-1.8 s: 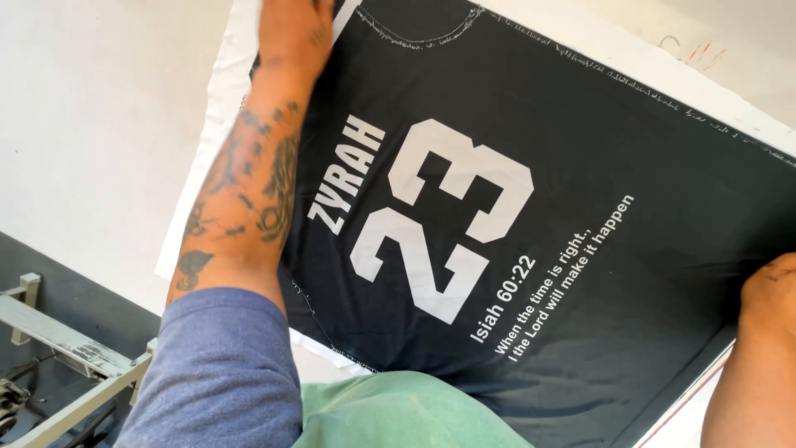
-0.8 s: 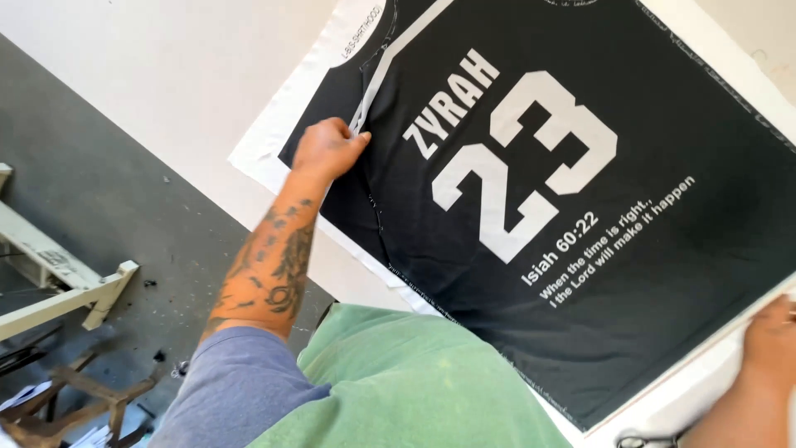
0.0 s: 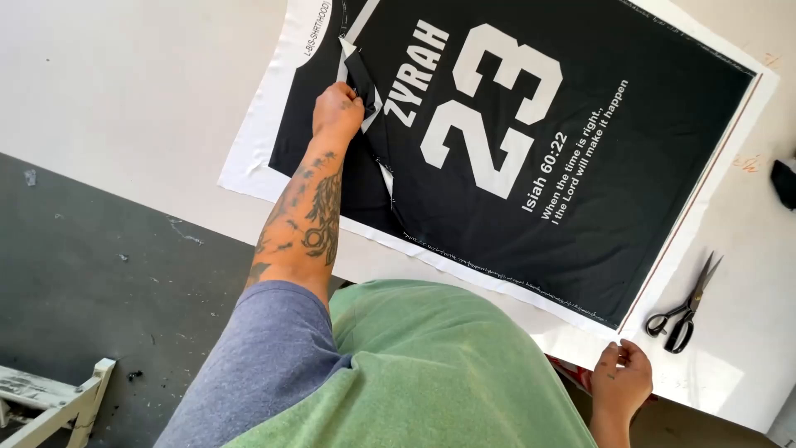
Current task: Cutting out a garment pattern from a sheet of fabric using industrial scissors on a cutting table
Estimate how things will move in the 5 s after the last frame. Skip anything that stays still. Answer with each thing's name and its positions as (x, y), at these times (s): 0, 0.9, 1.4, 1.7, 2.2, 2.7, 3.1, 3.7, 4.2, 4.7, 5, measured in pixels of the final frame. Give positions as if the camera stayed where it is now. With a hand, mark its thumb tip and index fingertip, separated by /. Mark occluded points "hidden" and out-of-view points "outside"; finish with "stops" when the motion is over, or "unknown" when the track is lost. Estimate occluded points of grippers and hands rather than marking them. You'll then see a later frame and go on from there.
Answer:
black jersey panel printed ZYRAH 23: (522, 131) (525, 132) (526, 132) (523, 129) (508, 153) (511, 174) (513, 165) (513, 165) (522, 152) (528, 141) (533, 139)
left hand: (355, 99)/(355, 102) (293, 133)/(294, 144) (290, 126)/(294, 117) (286, 83)/(285, 76) (387, 208)/(395, 197) (400, 238)/(395, 228) (359, 237)/(365, 224) (287, 187)/(283, 173) (376, 230)/(375, 225) (368, 231)/(365, 225) (367, 230)/(364, 225)
right hand: (616, 346)/(621, 345) (605, 324)/(609, 323) (595, 326)/(601, 322) (593, 328)/(599, 325) (553, 326)/(559, 320) (521, 345)/(527, 342) (541, 326)/(562, 317) (614, 339)/(621, 337) (618, 334)/(614, 331) (613, 321)/(606, 324) (613, 322)/(609, 325)

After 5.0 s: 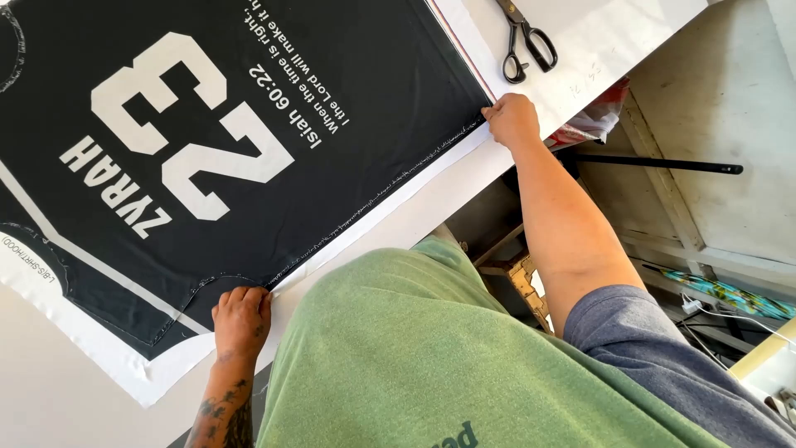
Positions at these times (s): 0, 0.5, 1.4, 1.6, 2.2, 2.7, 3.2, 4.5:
black jersey panel printed ZYRAH 23: (230, 112) (231, 113) (279, 126) (260, 117) (251, 105) (245, 80) (254, 84) (227, 127)
black-handled tailor's scissors: (520, 27) (520, 27) hidden hidden hidden hidden hidden outside
left hand: (268, 297)/(263, 297) (264, 300)/(260, 300) (283, 282)/(288, 279) (235, 288)/(226, 283) (141, 322)/(131, 316) (136, 316)/(125, 307) (62, 245)/(57, 244) (351, 196)/(344, 185)
right hand: (490, 111)/(493, 115) (499, 112)/(496, 116) (441, 123)/(441, 109) (426, 129)/(427, 116) (430, 139)/(431, 125) (440, 144)/(440, 124) (472, 179)/(478, 160) (531, 56)/(534, 37)

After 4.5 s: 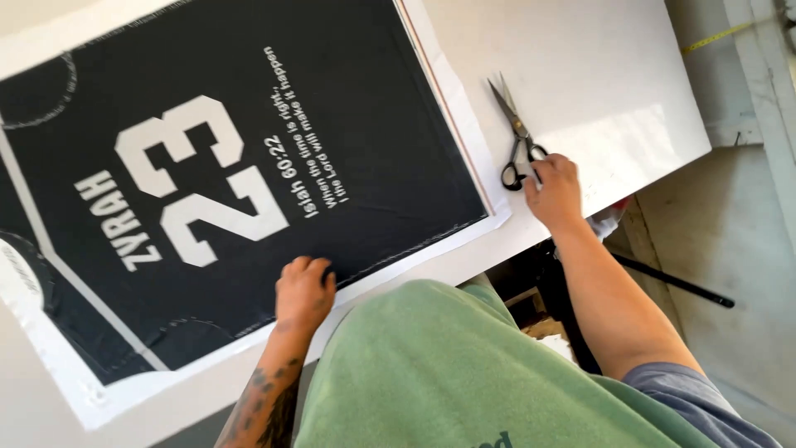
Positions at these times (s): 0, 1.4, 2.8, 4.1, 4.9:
black-handled tailor's scissors: (520, 133) (519, 270) (510, 244) (489, 194) (476, 167)
left hand: (331, 278)/(327, 265) (466, 244)/(467, 219) (473, 244)/(475, 223) (417, 178)/(412, 149) (427, 185)/(414, 155)
right hand: (529, 179)/(534, 164) (522, 298)/(519, 275) (512, 272)/(511, 255) (490, 226)/(492, 212) (479, 200)/(485, 190)

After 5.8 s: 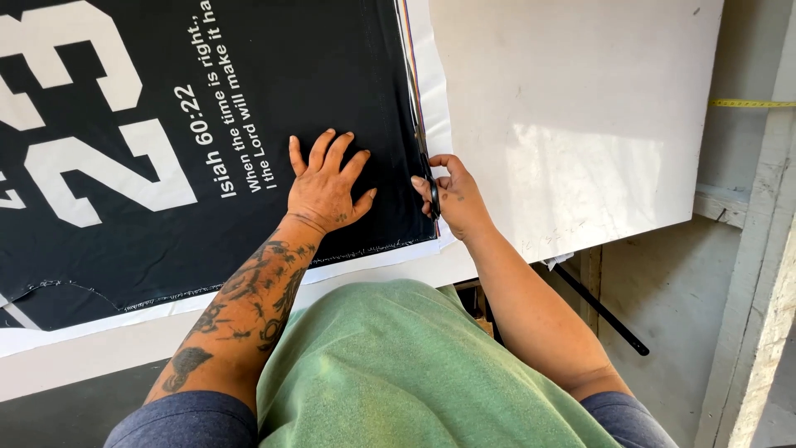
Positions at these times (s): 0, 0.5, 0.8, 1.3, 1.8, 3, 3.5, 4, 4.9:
black-handled tailor's scissors: (424, 149) (418, 121) (417, 110) (409, 71) (401, 34) (403, 9) outside outside outside
right hand: (412, 180)/(429, 165) (405, 146)/(425, 135) (404, 137)/(423, 126) (394, 96)/(415, 89) (387, 55)/(408, 52) (389, 20)/(407, 23) outside outside outside

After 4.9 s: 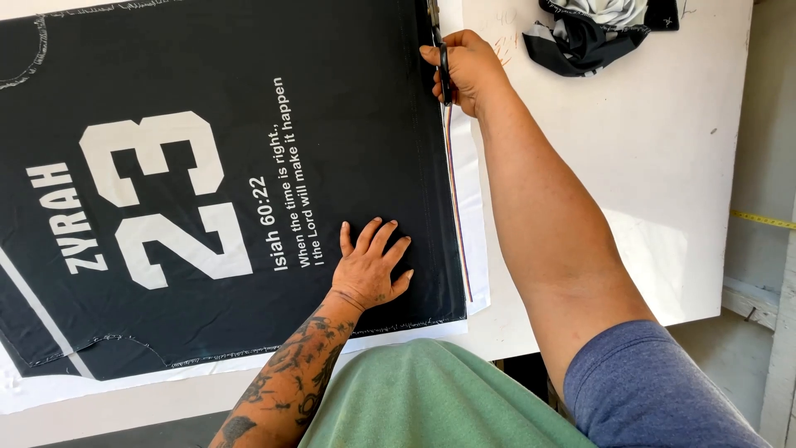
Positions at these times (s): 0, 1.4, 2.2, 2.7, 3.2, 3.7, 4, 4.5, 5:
black-handled tailor's scissors: (439, 37) (599, 340) (516, 310) (499, 313) (472, 313) (435, 317) (415, 324) (379, 327) (355, 330)
left hand: (409, 271)/(407, 241) (442, 335)/(430, 321) (478, 360)/(462, 326) (477, 354)/(462, 320) (477, 349)/(465, 316) (477, 346)/(469, 315) (473, 342)/(471, 311) (466, 345)/(469, 316) (357, 349)/(338, 344)
right hand: (422, 48)/(440, 48) (632, 384)/(619, 357) (551, 329)/(528, 302) (530, 332)/(511, 306) (502, 331)/(486, 308) (462, 330)/(451, 311) (440, 337)/(434, 317) (398, 336)/(393, 319) (373, 340)/(371, 324)

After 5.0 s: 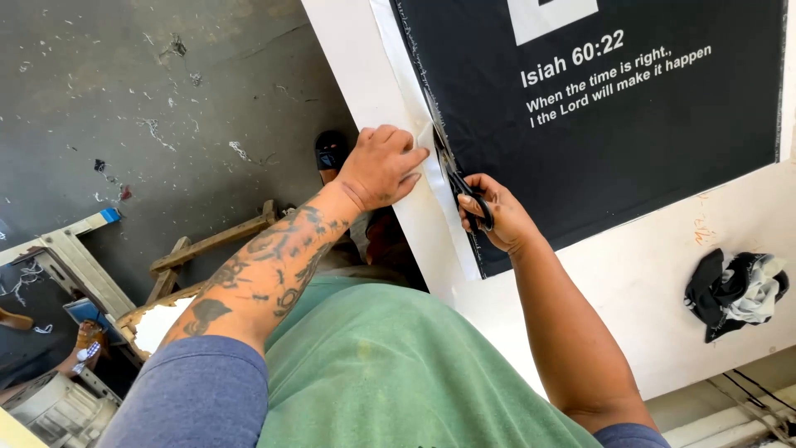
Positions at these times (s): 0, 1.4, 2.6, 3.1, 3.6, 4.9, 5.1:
black-handled tailor's scissors: (453, 172) (415, 69) (384, 82) outside outside outside outside
left hand: (417, 178)/(422, 155) (403, 188)/(420, 162) outside outside outside outside outside
right hand: (456, 196)/(459, 187) (419, 100)/(427, 92) (375, 112)/(389, 104) outside/(299, 14) (293, 1)/(308, 16) outside outside

